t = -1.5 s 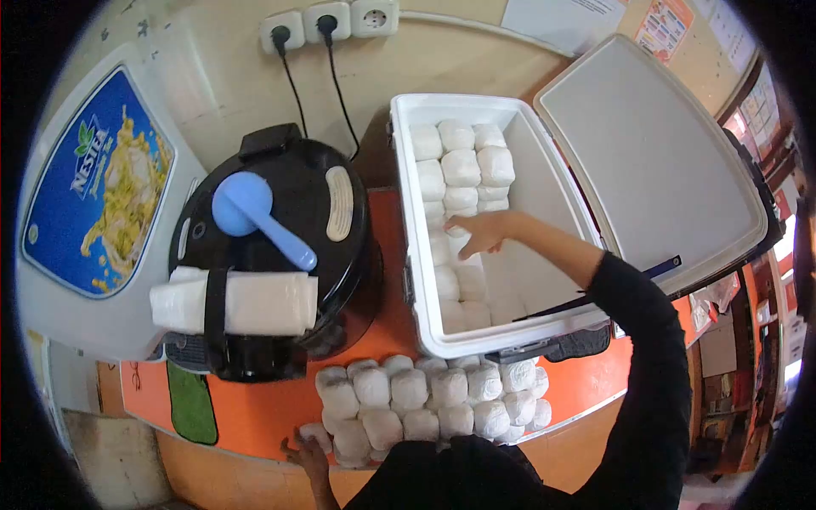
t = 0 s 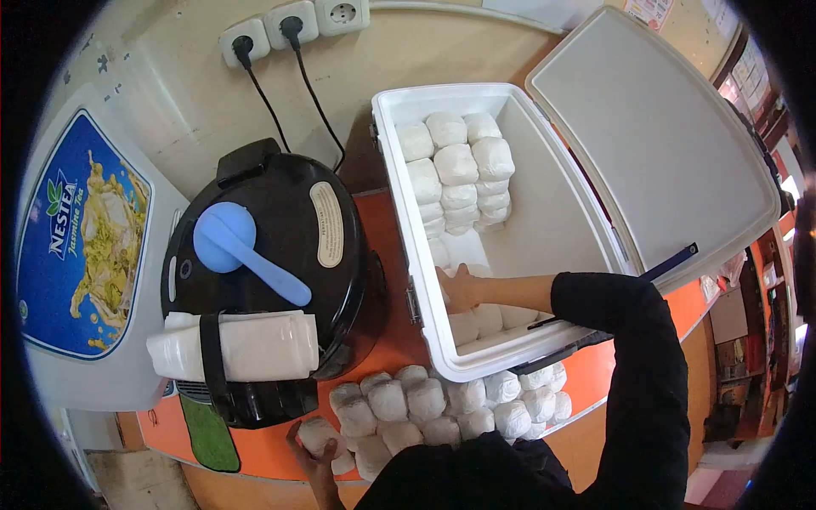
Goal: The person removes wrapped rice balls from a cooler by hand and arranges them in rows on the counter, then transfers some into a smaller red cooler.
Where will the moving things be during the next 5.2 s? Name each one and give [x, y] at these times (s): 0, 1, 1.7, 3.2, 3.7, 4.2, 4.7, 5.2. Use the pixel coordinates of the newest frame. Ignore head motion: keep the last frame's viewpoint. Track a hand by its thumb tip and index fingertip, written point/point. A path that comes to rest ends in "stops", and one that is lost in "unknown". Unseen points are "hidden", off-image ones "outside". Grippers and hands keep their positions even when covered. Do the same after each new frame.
white wrapped rice ball: [449, 283] [534, 358] [372, 410] hidden hidden hidden [379, 399] [379, 399]
white wrapped rice ball: hidden hidden hidden [435, 254] [436, 261] [440, 257] [580, 315] [434, 487]
white wrapped rice ball: hidden hidden hidden hidden hidden hidden [509, 297] [398, 485]
left hand: [336, 439]/[299, 421] [318, 426]/[306, 411] [316, 443]/[298, 429] [266, 399]/[257, 395] [203, 390]/[199, 395] [268, 397]/[259, 402] [371, 434]/[372, 413] [402, 485]/[393, 464]
right hand: [440, 318]/[430, 272] [519, 494]/[461, 420] [364, 481]/[327, 436] [448, 286]/[441, 252] [437, 258]/[434, 259] [440, 260]/[449, 247] [616, 321]/[536, 291] [437, 492]/[411, 469]

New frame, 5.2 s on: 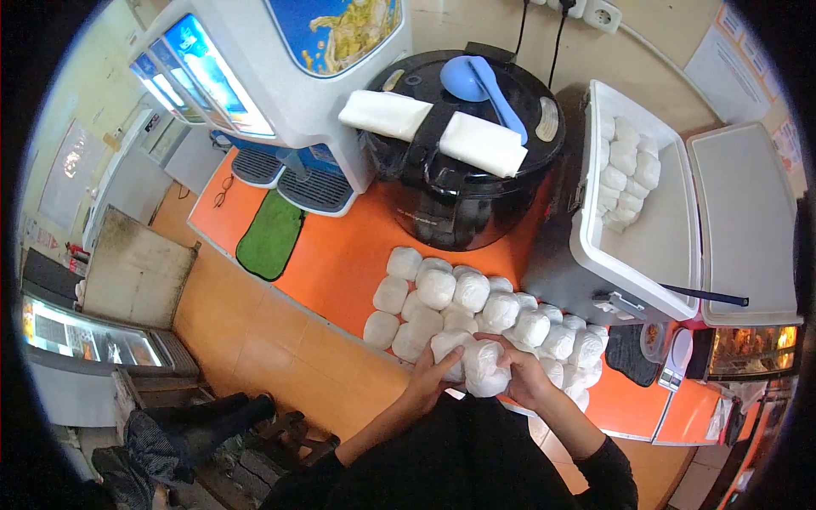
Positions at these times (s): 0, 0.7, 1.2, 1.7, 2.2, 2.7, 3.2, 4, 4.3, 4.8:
white wrapped rice ball: [486, 366] [396, 270] [404, 286] [453, 279] hidden hidden hidden hidden hidden hidden
white wrapped rice ball: [450, 351] [390, 327] [391, 323] [442, 319] hidden hidden hidden hidden hidden hidden
white wrapped rice ball: hidden hidden hidden hidden [557, 235] hidden hidden hidden hidden [611, 398]
white wrapped rice ball: [561, 267] [561, 267] [561, 267] [561, 267] [561, 267] [562, 264] [559, 268] [646, 334] [557, 358] [583, 367]
left hand: [461, 347]/[454, 334] [397, 334]/[382, 308] [398, 307]/[383, 283] [451, 270]/[445, 246] [530, 264]/[529, 266] [515, 254]/[515, 254] [519, 266]/[520, 266] [587, 296]/[603, 315] [558, 329]/[570, 342] [597, 347]/[599, 358]
right hand: [498, 361]/[478, 337] [382, 264]/[398, 243] [398, 273]/[422, 263] [637, 207]/[639, 223] [551, 246]/[557, 231] [577, 254]/[564, 246] [569, 267]/[558, 255] [674, 378]/[655, 307] [573, 380]/[592, 338] [607, 396]/[619, 388]

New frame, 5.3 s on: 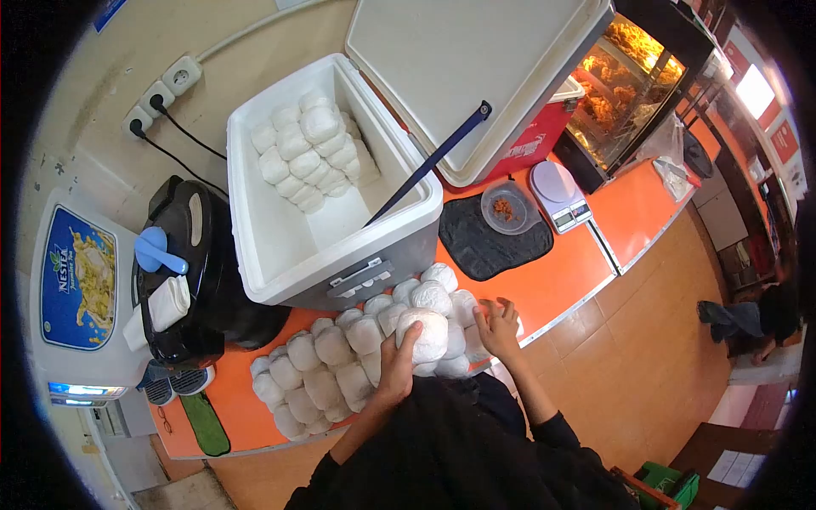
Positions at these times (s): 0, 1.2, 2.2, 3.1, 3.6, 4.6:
white wrapped rice ball: [477, 339] [491, 300] stops
white wrapped rice ball: [422, 334] [429, 303] stops
pair of white wrapped rice balls: hidden hidden [344, 259] [345, 260] [245, 187] [222, 326]
left hand: [416, 324]/[423, 317] [332, 320]/[335, 310] [189, 251]/[217, 222] [204, 238]/[238, 220] [204, 226]/[226, 200] [214, 336]/[195, 306]
right hand: [473, 315]/[481, 302] [465, 223]/[462, 217] [332, 273]/[345, 260] [343, 269]/[348, 270] [262, 200]/[268, 205] [403, 256]/[405, 242]

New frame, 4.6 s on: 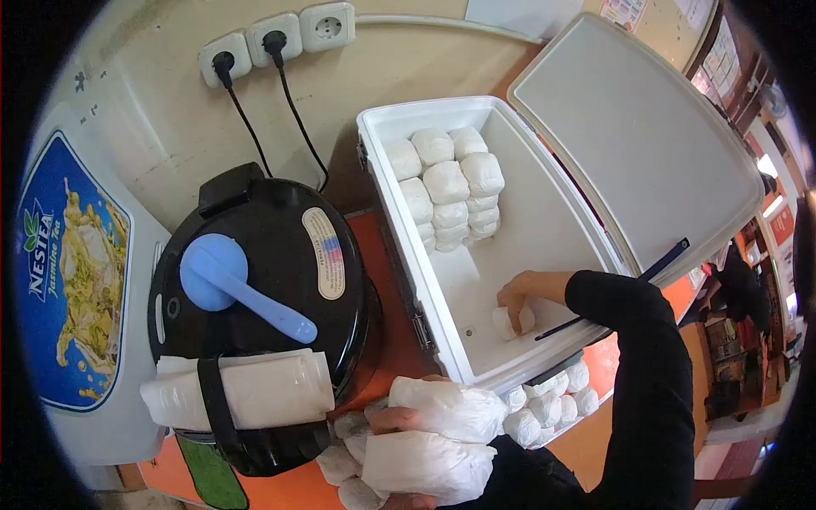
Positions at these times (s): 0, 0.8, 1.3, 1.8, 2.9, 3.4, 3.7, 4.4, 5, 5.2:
pair of white wrapped rice balls: [435, 440] [476, 481] [536, 462] [574, 430] [545, 395] [557, 393] [548, 397] stops
white wrapped rice ball: [513, 321] [643, 382] [571, 391] [594, 400] hidden hidden hidden hidden hidden hidden
white wrapped rice ball: [482, 175] [482, 175] [482, 175] [482, 175] [482, 175] [482, 175] [482, 175] [482, 175] [479, 172] [524, 141]
left hand: [398, 449]/[330, 397] outside/[466, 474] [550, 479]/[543, 445] [598, 426]/[587, 411] [554, 415]/[538, 401] [568, 413]/[577, 392] [594, 401]/[589, 391] [457, 167]/[413, 178] [467, 204]/[450, 161] [467, 202]/[446, 159]
right hand: [525, 331]/[512, 314] [645, 397]/[639, 369] [576, 393]/[584, 380] [599, 394]/[584, 388] [570, 385]/[564, 370] [591, 338]/[583, 333] [626, 339]/[623, 333] [588, 281]/[578, 260] [463, 184]/[460, 161] [515, 161]/[504, 136]

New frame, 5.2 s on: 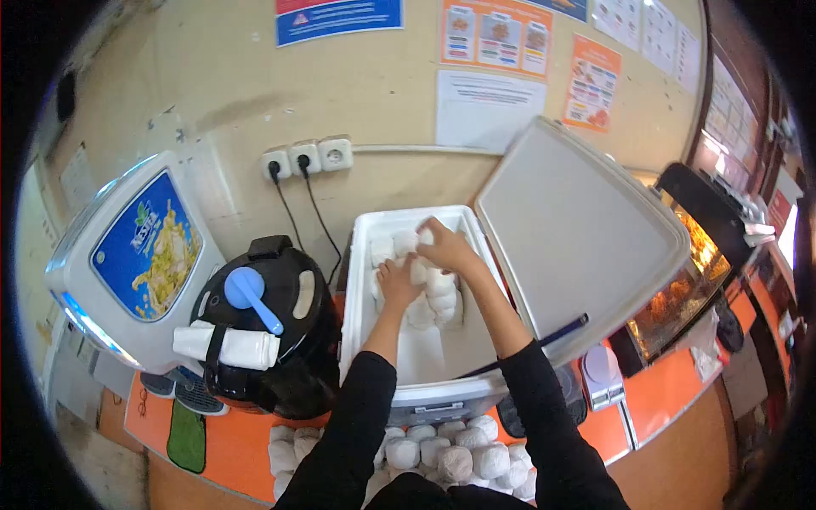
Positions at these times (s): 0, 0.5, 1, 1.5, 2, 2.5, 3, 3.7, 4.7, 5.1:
white wrapped rice ball: [431, 240] [606, 432] [605, 437] [616, 418] stops
white wrapped rice ball: [414, 272] [415, 244] [568, 390] [575, 471] [603, 448] [610, 433] [620, 428] hidden [623, 439] [623, 439]
white wrapped rice ball: hidden hidden hidden hidden hidden hidden hidden [432, 283] [407, 282] [408, 292]
left hand: [424, 288]/[411, 254] [425, 254]/[410, 221] [602, 412]/[590, 355] [586, 490]/[596, 447] [561, 474]/[566, 463] [571, 456]/[578, 450] [400, 230]/[394, 234] [375, 273]/[392, 312] [384, 271]/[391, 283] [379, 272]/[385, 310]
right hand: [420, 254]/[423, 237] [599, 446]/[600, 426] [596, 448]/[599, 431] [583, 463]/[586, 456] [598, 451]/[623, 432] [605, 427]/[623, 410] [619, 422]/[633, 411] [439, 294]/[428, 269] [393, 264]/[406, 262] [393, 276]/[417, 277]

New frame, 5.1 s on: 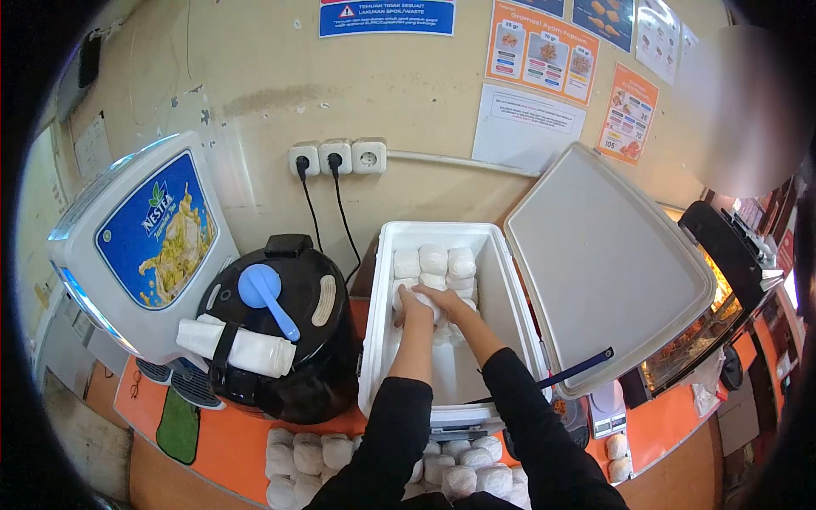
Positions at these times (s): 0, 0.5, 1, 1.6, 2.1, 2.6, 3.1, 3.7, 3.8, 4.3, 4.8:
white wrapped rice ball: [404, 297] [401, 295] [404, 280] [480, 306] [591, 451] [596, 451] [608, 449] [610, 450] [610, 450] [610, 450] hidden
white wrapped rice ball: hidden hidden [528, 316] hidden hidden [617, 473] stops
white wrapped rice ball: [427, 306] [429, 299] [571, 322] [578, 487] [595, 473] [612, 500] [633, 492] [600, 482] [581, 484] stops
left hand: [402, 284]/[403, 323] [412, 287]/[406, 298] [396, 261]/[397, 261] [479, 314]/[471, 285] [600, 444]/[586, 437] [604, 455]/[592, 443] [618, 470]/[617, 444] [591, 463]/[590, 451] [567, 457]/[568, 451] [543, 459]/[536, 440] [539, 440]/[531, 425]
right hand: [414, 289]/[436, 292] [421, 281]/[438, 288] [607, 309]/[542, 284] [580, 483]/[584, 470] [590, 481]/[607, 463] [612, 502]/[628, 487] [637, 487]/[645, 477] [603, 486]/[614, 467] [583, 490]/[592, 472] [577, 446]/[578, 436] [575, 429]/[572, 419]

